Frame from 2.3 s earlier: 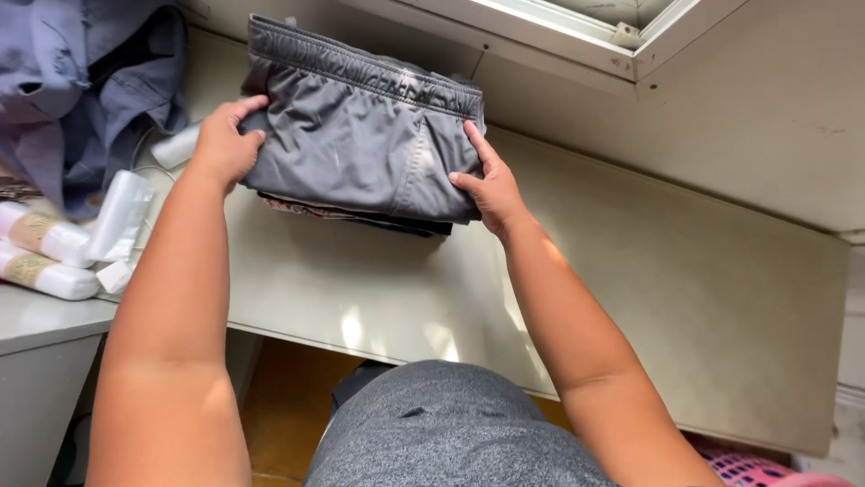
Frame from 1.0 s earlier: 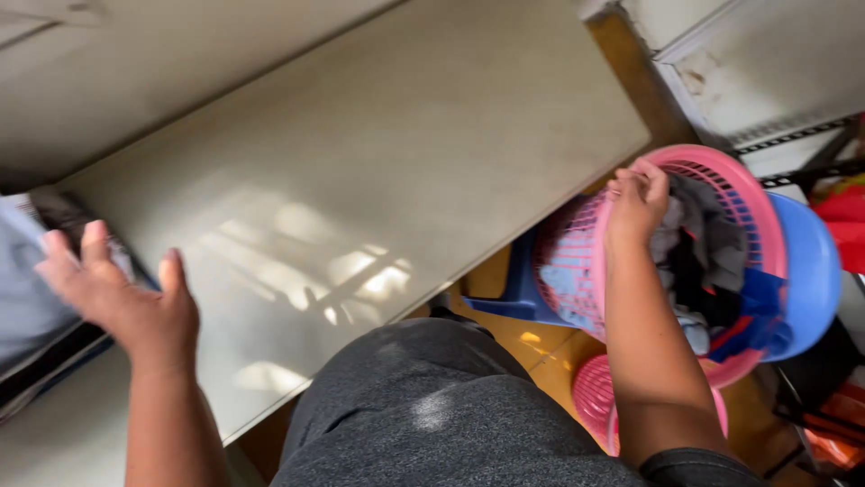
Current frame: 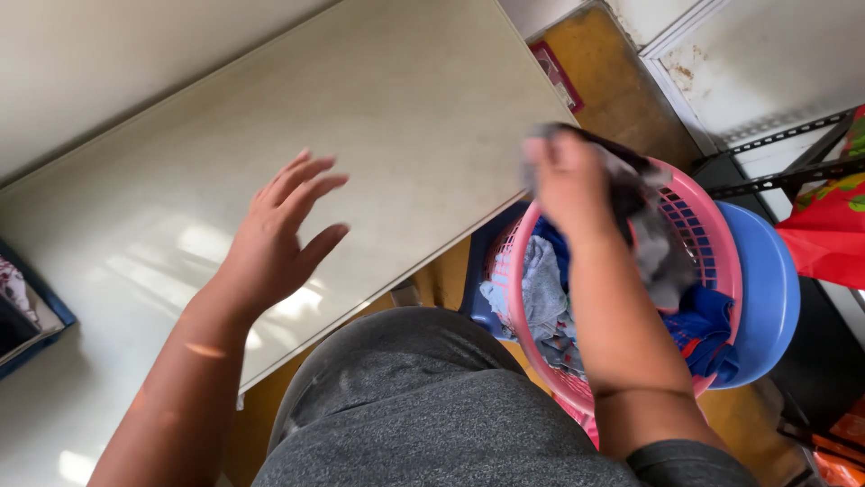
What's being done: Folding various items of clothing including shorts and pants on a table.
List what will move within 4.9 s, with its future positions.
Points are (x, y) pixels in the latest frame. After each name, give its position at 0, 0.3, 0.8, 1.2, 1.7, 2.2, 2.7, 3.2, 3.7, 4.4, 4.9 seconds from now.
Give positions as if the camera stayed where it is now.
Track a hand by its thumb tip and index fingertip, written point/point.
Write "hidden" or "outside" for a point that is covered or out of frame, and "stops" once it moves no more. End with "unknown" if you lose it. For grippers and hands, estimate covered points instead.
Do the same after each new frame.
gray and black shorts with orange piping: (638, 216) (229, 220) (108, 207) (163, 210) (193, 326) (86, 32) (268, 275) (280, 262) (283, 259) (276, 256) (158, 283)
left hand: (348, 233)/(346, 184) (332, 310)/(336, 281) outside outside (46, 344)/(105, 335) outside (144, 239)/(128, 214) (184, 344)/(140, 330) (233, 271)/(203, 242) (210, 201)/(209, 201) (117, 208)/(103, 209)
right hand: (531, 141)/(531, 155) (382, 298)/(363, 281) (347, 87)/(367, 49) (378, 113)/(397, 72) (356, 124)/(372, 123) (386, 43)/outside (341, 155)/(333, 124) (412, 215)/(421, 179) (358, 220)/(357, 184) (313, 151)/(322, 149) (244, 180)/(249, 192)

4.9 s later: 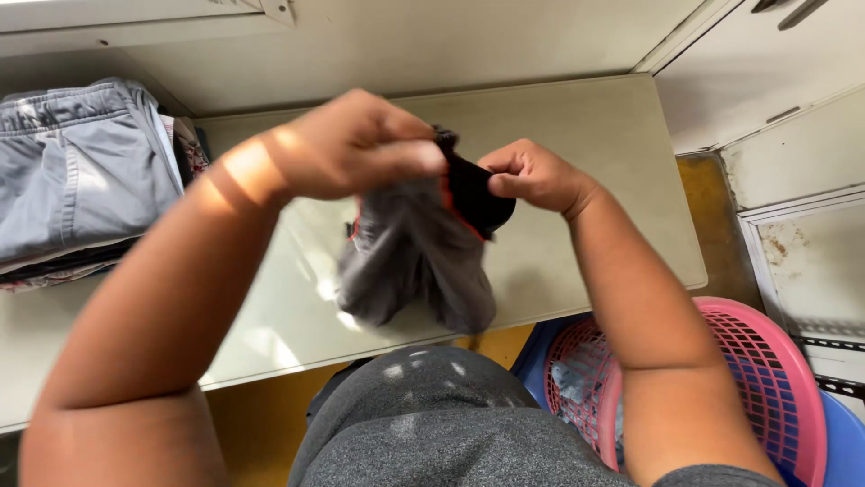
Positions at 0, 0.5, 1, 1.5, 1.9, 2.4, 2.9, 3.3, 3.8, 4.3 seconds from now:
gray and black shorts with orange piping: (422, 237) (442, 74) (433, 152) (453, 106) (423, 209) (421, 240) stops
left hand: (438, 169)/(408, 164) (313, 47)/(300, 51) (303, 99)/(283, 75) (304, 112)/(330, 106) (363, 308)/(368, 308) (352, 283)/(344, 274) (345, 224)/(321, 217) (398, 228)/(376, 189) (396, 236)/(378, 200) (359, 201)/(347, 197)
right hand: (491, 182)/(472, 191) (585, 61)/(590, 62) (608, 114)/(622, 75) (594, 125)/(600, 122) (503, 303)/(494, 299) (487, 293)/(483, 288) (451, 222)/(457, 199) (460, 203)/(465, 170) (457, 226)/(470, 190) (482, 198)/(500, 196)

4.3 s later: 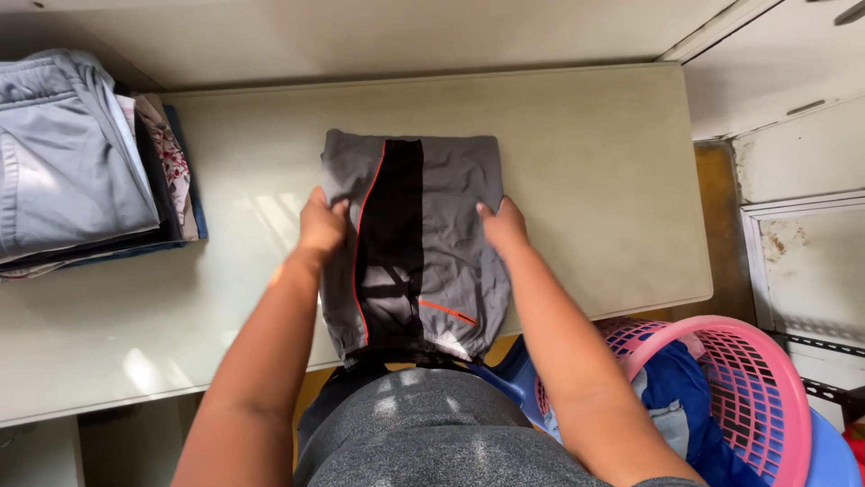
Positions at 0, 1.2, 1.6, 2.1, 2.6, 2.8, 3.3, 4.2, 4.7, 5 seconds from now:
gray and black shorts with orange piping: (412, 246) (409, 259) (410, 251) (398, 251) (398, 251) (398, 251) (439, 232) outside (17, 164) (37, 172)
left hand: (346, 201)/(335, 195) (340, 277)/(347, 235) (338, 255)/(329, 217) (403, 275)/(400, 219) (374, 253)/(368, 219) (359, 251)/(343, 218) (408, 309)/(408, 276) outside outside outside
right hand: (479, 204)/(498, 202) (487, 265)/(482, 231) (469, 241)/(479, 209) (422, 250)/(425, 213) (409, 262)/(418, 221) (430, 232)/(447, 189) (387, 230)/(394, 237) outside (47, 109)/(49, 101) outside

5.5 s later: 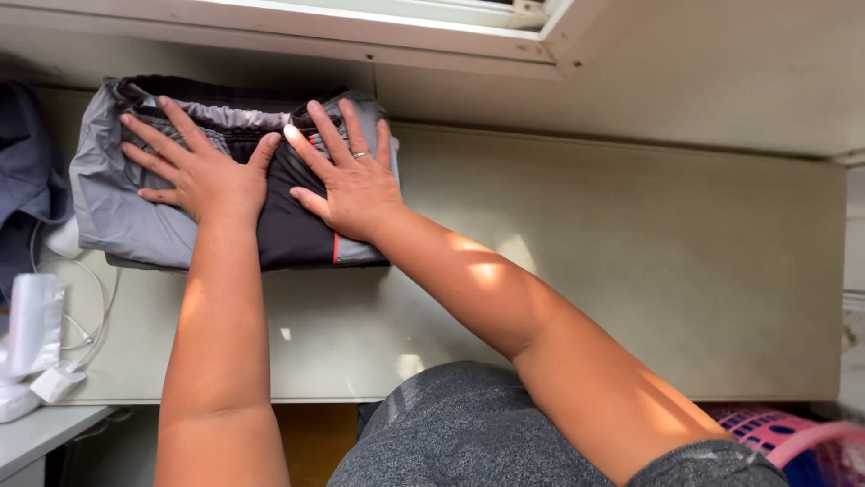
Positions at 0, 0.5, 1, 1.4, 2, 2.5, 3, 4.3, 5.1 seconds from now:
blue shorts with red stripe: outside outside outside outside outside outside (685, 350) outside outside
left hand: (279, 137)/(159, 98) (298, 135)/(227, 82) (603, 428)/(603, 387) (635, 410)/(640, 370) (646, 417)/(647, 376) (728, 406)/(779, 358) (531, 347)/(517, 314) (755, 246)/(745, 230) (656, 362)/(647, 313)
right hand: (295, 196)/(288, 132) (571, 332)/(596, 295) (744, 469)/(773, 470) (771, 474)/outside outside outside (633, 402)/(631, 369) outside outside

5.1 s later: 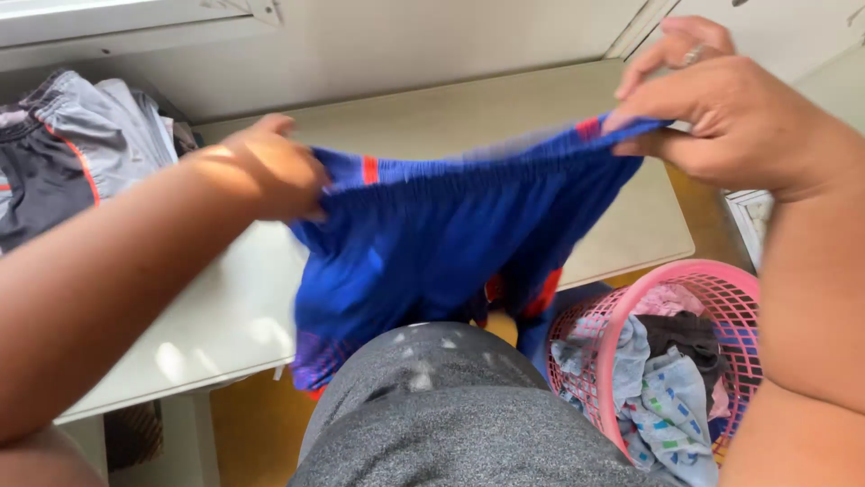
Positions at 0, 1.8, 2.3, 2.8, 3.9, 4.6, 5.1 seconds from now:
blue shorts with red stripe: (439, 243) hidden (431, 124) (487, 81) (424, 225) stops

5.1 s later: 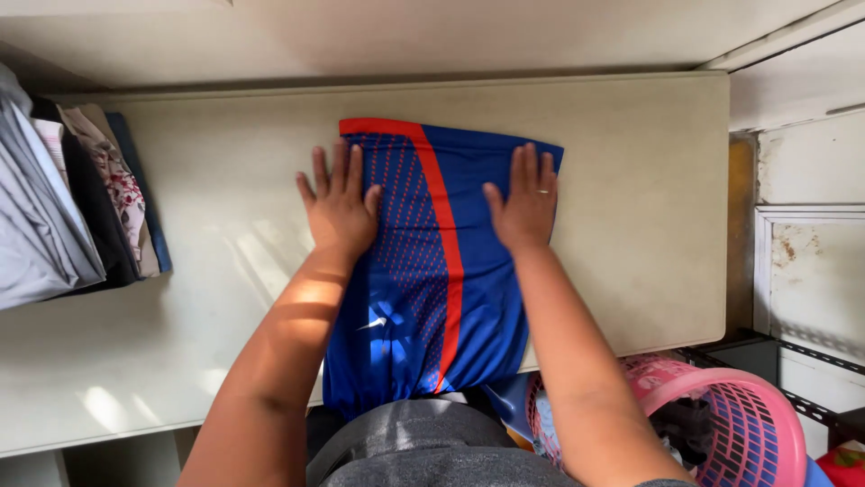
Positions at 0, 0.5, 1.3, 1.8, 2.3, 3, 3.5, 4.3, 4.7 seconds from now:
blue shorts with red stripe: (432, 264) (435, 265) (435, 228) (430, 251) (433, 262) (433, 262) (427, 294) (426, 312) (428, 238)
left hand: (378, 187)/(355, 147) (370, 200)/(356, 198) (345, 277)/(345, 274) (353, 273)/(361, 262) (398, 331)/(391, 297) (423, 339)/(428, 292) (362, 416)/(375, 337) (317, 394)/(352, 373) (330, 231)/(350, 227)
right hand: (487, 185)/(520, 148) (510, 211)/(516, 200) (517, 305)/(532, 258) (500, 315)/(501, 283) (462, 328)/(469, 301) (432, 319)/(440, 281) (489, 401)/(489, 339) (534, 381)/(506, 366) (519, 230)/(510, 214)

